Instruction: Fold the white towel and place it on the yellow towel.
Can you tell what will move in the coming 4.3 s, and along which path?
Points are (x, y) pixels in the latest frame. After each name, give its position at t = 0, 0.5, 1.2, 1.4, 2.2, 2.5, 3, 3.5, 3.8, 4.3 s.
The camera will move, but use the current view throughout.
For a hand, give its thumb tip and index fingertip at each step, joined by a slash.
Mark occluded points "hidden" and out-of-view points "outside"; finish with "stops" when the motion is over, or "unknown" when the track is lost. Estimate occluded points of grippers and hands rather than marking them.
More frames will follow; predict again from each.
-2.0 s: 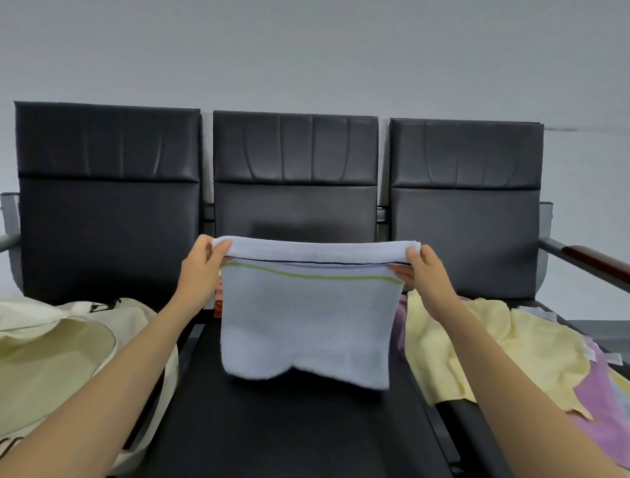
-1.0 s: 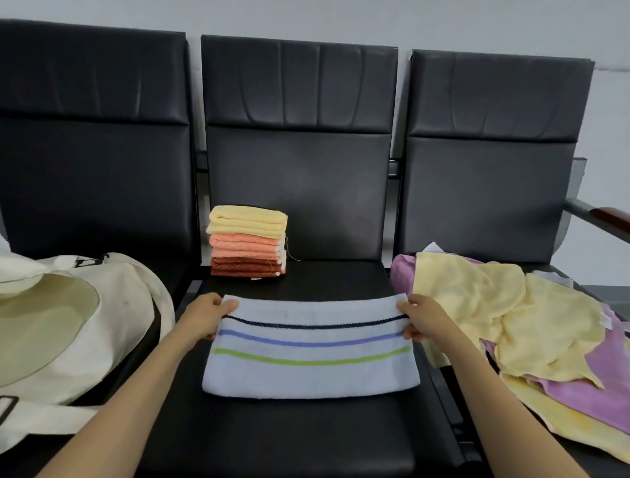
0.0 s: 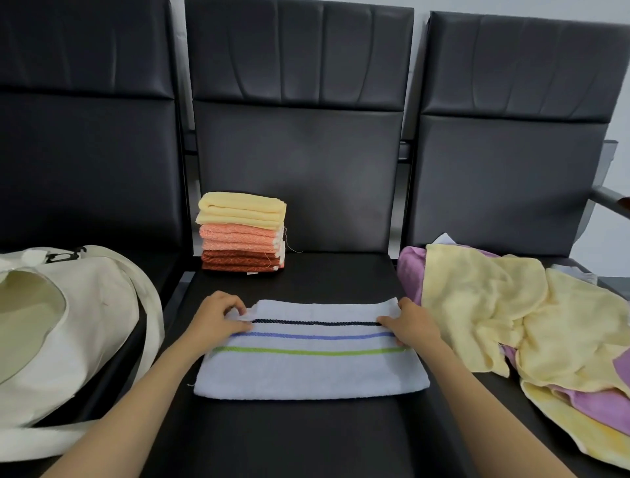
left hand: (255, 325)/(246, 317) (245, 324)/(231, 324) (222, 309)/(204, 292) (227, 305)/(232, 292) (225, 306)/(220, 290) (240, 312)/(229, 315) (243, 315)/(221, 302) (222, 314)/(220, 302) (236, 302)/(216, 319) (232, 290)/(231, 303)
right hand: (380, 314)/(397, 313) (383, 320)/(401, 312) (347, 327)/(353, 328) (346, 327)/(353, 327) (346, 328)/(343, 326) (273, 327)/(275, 320) (258, 322)/(276, 313) (259, 320)/(266, 328) (265, 315)/(262, 318) (309, 372)/(318, 326)

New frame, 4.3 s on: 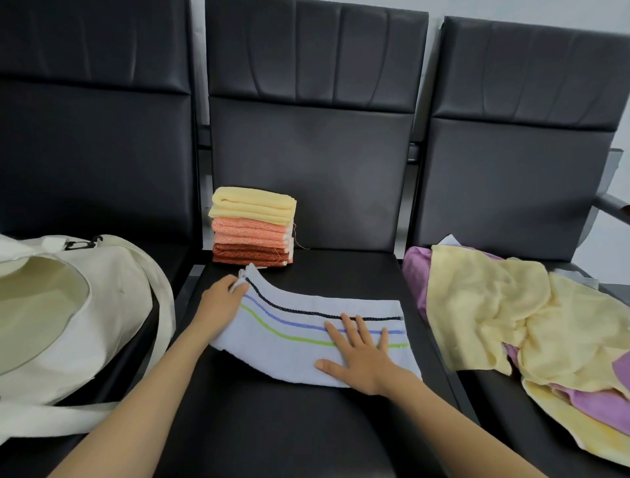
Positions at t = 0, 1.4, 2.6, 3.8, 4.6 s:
white striped towel: (317, 337) (331, 346) (324, 339) (335, 299) (327, 310)
left hand: (245, 283)/(243, 295) (326, 331)/(324, 311) (303, 317)/(290, 321) (297, 303)/(304, 283) (295, 289)/(294, 280)
right hand: (319, 363)/(326, 320) (363, 335)/(370, 332) (347, 324)/(357, 322) (363, 311)/(371, 292) (357, 298)/(367, 284)

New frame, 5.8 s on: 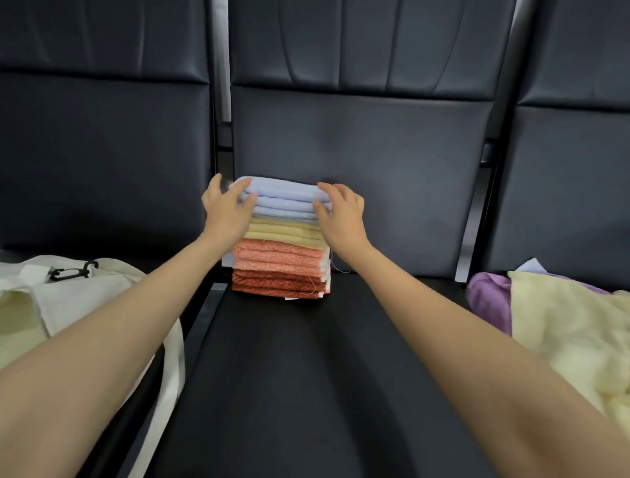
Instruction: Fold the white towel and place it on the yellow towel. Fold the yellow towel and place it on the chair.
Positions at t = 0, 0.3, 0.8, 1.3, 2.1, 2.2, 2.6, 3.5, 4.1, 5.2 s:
pale yellow towel with tag: (576, 330) (576, 330) (576, 330) (583, 352) (590, 344) (589, 337) (532, 336) (384, 271) (359, 336) (368, 329)
left hand: (250, 193)/(247, 179) (258, 220)/(257, 197) (455, 317)/(452, 293) (593, 440)/(580, 396) outside outside outside (490, 257)/(534, 264) (426, 403)/(410, 361) (376, 343)/(376, 353)
right hand: (320, 199)/(321, 181) (322, 234)/(307, 206) (548, 315)/(543, 297) outside outside outside outside (574, 320)/(543, 282) (480, 347)/(475, 343) (425, 383)/(419, 369)

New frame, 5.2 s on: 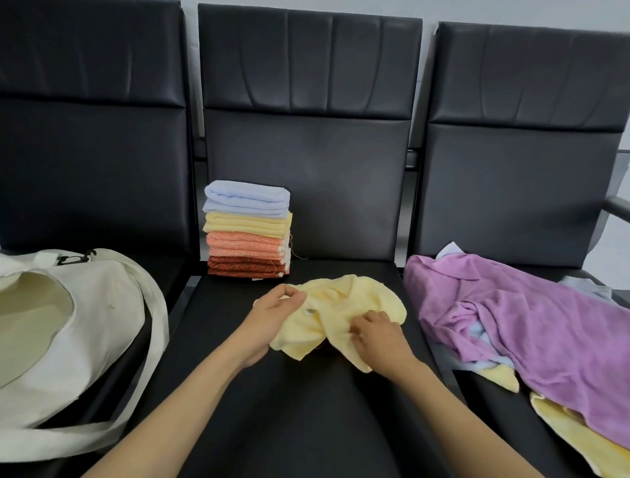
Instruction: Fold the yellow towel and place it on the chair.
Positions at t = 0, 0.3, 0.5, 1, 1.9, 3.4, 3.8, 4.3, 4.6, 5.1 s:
pale yellow towel with tag: (335, 313) (328, 318) (328, 333) (328, 324) (327, 335) (335, 338) (349, 380) (348, 361) (339, 372) (329, 375)
left hand: (305, 293)/(307, 302) (319, 342)/(309, 315) (302, 368)/(290, 348) (297, 354)/(286, 352) (294, 365)/(290, 359) (299, 327)/(303, 315) (281, 375)/(273, 352) (290, 349)/(311, 306) (261, 349)/(266, 328) (265, 369)/(279, 342)
right hand: (351, 330)/(350, 322) (367, 295)/(370, 300) (353, 370)/(356, 355) (360, 341)/(361, 337) (360, 364)/(365, 358) (369, 327)/(363, 330) (395, 405)/(379, 361) (403, 335)/(391, 317) (413, 372)/(403, 338) (381, 358)/(376, 335)

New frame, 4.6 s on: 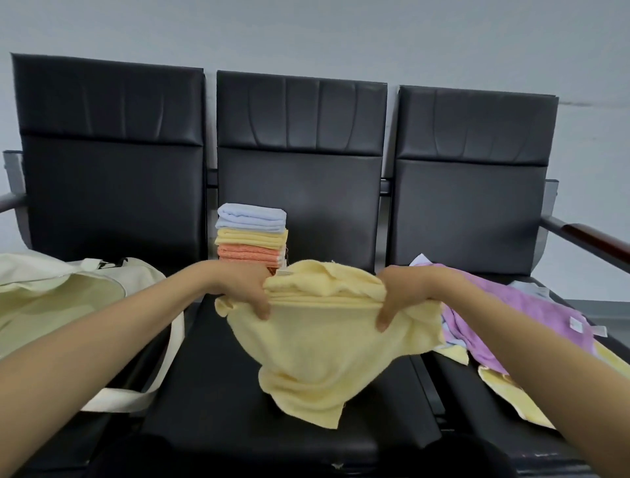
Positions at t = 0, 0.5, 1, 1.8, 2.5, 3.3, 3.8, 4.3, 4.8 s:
pale yellow towel with tag: (325, 333) (318, 339) (318, 247) (315, 356) (316, 357) (316, 363) (315, 362) (322, 327) (330, 291)
left hand: (269, 317)/(272, 305) (271, 333)/(280, 318) (255, 233)/(260, 228) (279, 359)/(256, 358) (276, 313)/(271, 321) (271, 321)/(268, 313) (260, 317)/(258, 315) (258, 264)/(260, 272) (271, 247)/(271, 245)
right hand: (376, 329)/(370, 309) (355, 324)/(353, 311) (370, 232)/(365, 226) (358, 366)/(354, 343) (372, 310)/(367, 315) (362, 316)/(362, 306) (372, 326)/(370, 324) (402, 266)/(402, 268) (434, 225)/(429, 228)

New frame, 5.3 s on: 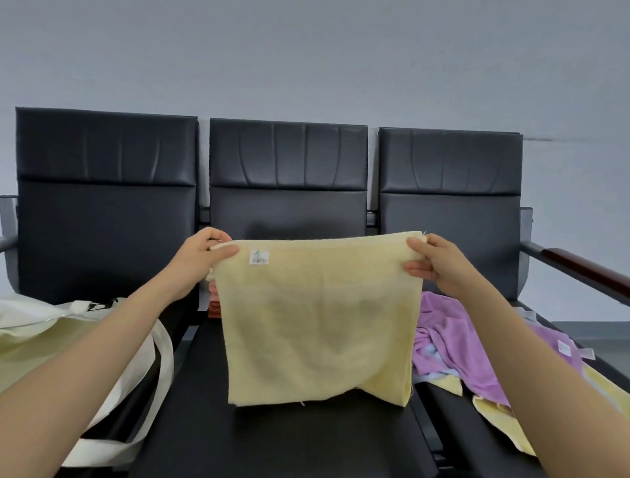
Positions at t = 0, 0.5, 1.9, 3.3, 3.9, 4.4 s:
pale yellow towel with tag: (318, 320) (309, 266) (298, 302) (300, 383) (294, 378) (289, 383)
left hand: (239, 247)/(235, 245) (234, 204)/(231, 215) (227, 274)/(221, 279) (232, 353)/(218, 344) (238, 354)/(242, 334) (291, 352)/(295, 321)
right hand: (407, 240)/(409, 244) (394, 214)/(389, 219) (383, 276)/(378, 279) (365, 342)/(368, 337) (298, 387)/(299, 358) (276, 387)/(276, 356)

